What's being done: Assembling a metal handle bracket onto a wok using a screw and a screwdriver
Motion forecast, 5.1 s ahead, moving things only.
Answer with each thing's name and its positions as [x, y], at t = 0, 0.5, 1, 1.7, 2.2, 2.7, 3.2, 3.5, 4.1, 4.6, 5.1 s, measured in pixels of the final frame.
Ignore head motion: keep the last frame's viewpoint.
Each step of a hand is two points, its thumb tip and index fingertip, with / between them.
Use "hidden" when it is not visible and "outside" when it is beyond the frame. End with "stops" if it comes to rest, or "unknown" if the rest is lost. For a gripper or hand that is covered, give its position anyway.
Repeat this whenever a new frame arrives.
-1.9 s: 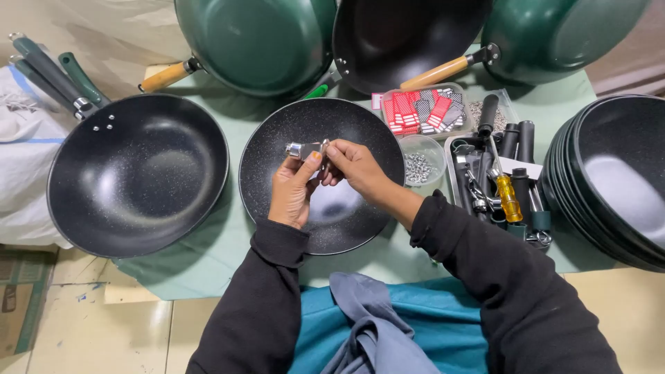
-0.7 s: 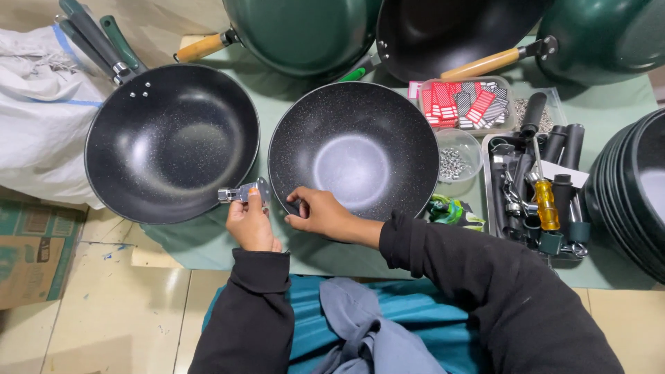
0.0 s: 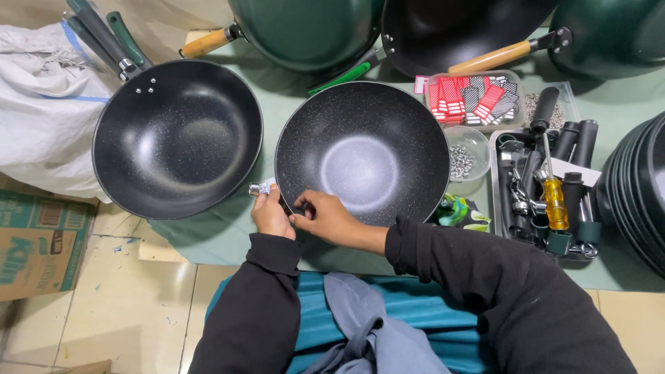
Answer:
metal handle bracket: [264, 189] [263, 179] [264, 174] [263, 179] [263, 175] stops
left hand: [272, 187]/[268, 184] [272, 172]/[273, 169] [271, 172]/[272, 169] [269, 179]/[268, 176] [272, 173]/[273, 170] [269, 174]/[271, 170] [269, 175]/[268, 171] [269, 174]/[269, 170] [267, 173]/[271, 170] [281, 162]/[281, 170] [277, 165]/[272, 165]
right hand: [294, 219]/[297, 207] [296, 223]/[296, 206] [301, 232]/[295, 207] [304, 236]/[297, 210] [303, 235]/[295, 210] [303, 236]/[295, 210] [303, 236]/[297, 211] [304, 236]/[296, 210] [306, 231]/[302, 215] [449, 91]/[435, 85] [451, 153]/[447, 148]

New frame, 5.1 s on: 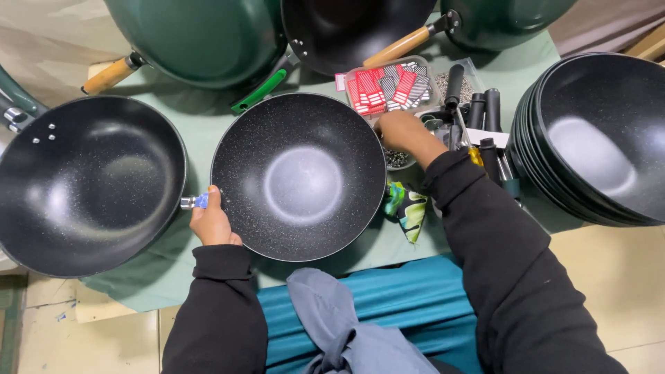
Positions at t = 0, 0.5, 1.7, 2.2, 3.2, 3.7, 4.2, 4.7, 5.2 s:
right hand: [384, 143]/[380, 139] [382, 136]/[384, 141] [384, 136]/[386, 139] [385, 132]/[386, 131] [390, 130]/[385, 134] [386, 130]/[382, 133] [384, 132]/[381, 132] [386, 130]/[379, 130] [330, 128]/[326, 126]

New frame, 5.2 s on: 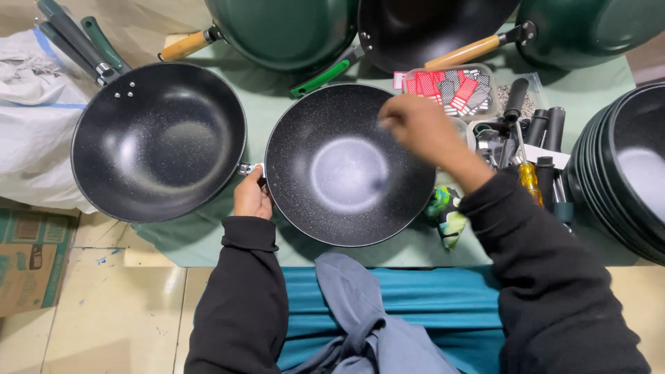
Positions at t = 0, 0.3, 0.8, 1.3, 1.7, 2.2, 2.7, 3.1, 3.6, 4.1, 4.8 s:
left hand: [261, 166]/[263, 168] [262, 167]/[265, 172] [263, 176]/[268, 180] [265, 169]/[265, 170] [262, 169]/[263, 171] [256, 173]/[263, 174] [266, 182]/[267, 182] [259, 190]/[254, 186] [251, 191]/[255, 191] [246, 190]/[251, 183] [287, 187]/[284, 176]
right hand: [388, 122]/[384, 120] [277, 185]/[275, 183] [265, 179]/[266, 181] [287, 170]/[291, 168] [281, 207]/[286, 203] [283, 210]/[287, 208] [282, 190]/[286, 188] [278, 171]/[277, 172] [261, 177]/[256, 171] [256, 169]/[258, 171] [256, 164]/[256, 168]

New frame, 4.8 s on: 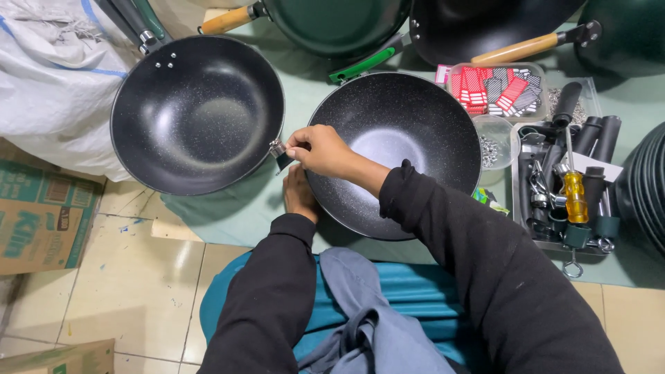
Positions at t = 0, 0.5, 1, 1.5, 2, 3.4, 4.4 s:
metal handle bracket: [281, 154] [287, 147] [291, 137] [284, 148] [277, 162] [274, 174] [275, 156]
left hand: [314, 175]/[312, 164] [312, 166]/[309, 157] [316, 148]/[308, 133] [315, 143]/[302, 137] [294, 172]/[293, 169] [288, 172]/[287, 190] [287, 149]/[293, 162]
right hand: [290, 149]/[290, 153] [296, 143]/[295, 148] [302, 135]/[300, 139] [294, 143]/[293, 148] [284, 152]/[287, 156] [327, 191]/[324, 196] [321, 207]/[321, 209]

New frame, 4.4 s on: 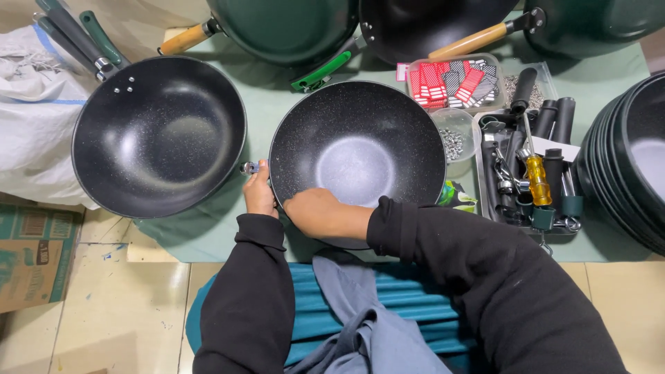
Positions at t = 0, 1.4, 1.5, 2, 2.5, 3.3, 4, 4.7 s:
right hand: [302, 215]/[302, 217] [306, 219]/[312, 225] [306, 219]/[311, 225] [306, 219]/[311, 224] [309, 219]/[312, 223] [318, 217]/[319, 221] stops

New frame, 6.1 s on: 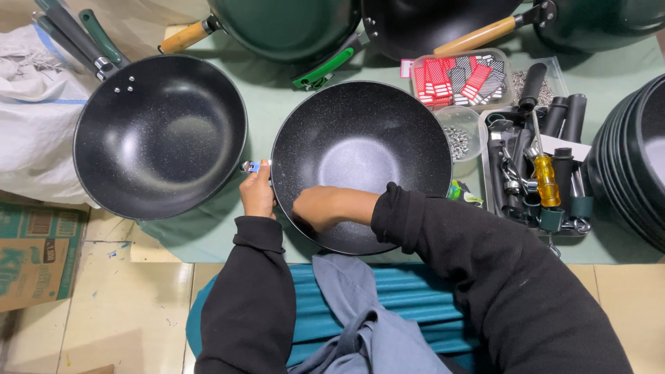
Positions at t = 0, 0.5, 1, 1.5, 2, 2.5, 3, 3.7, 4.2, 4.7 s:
right hand: [322, 218]/[313, 223] [322, 220]/[316, 224] [322, 220]/[315, 223] [321, 221]/[313, 224] [320, 220]/[312, 223] [291, 159]/[289, 157] [284, 164]/[281, 160] stops

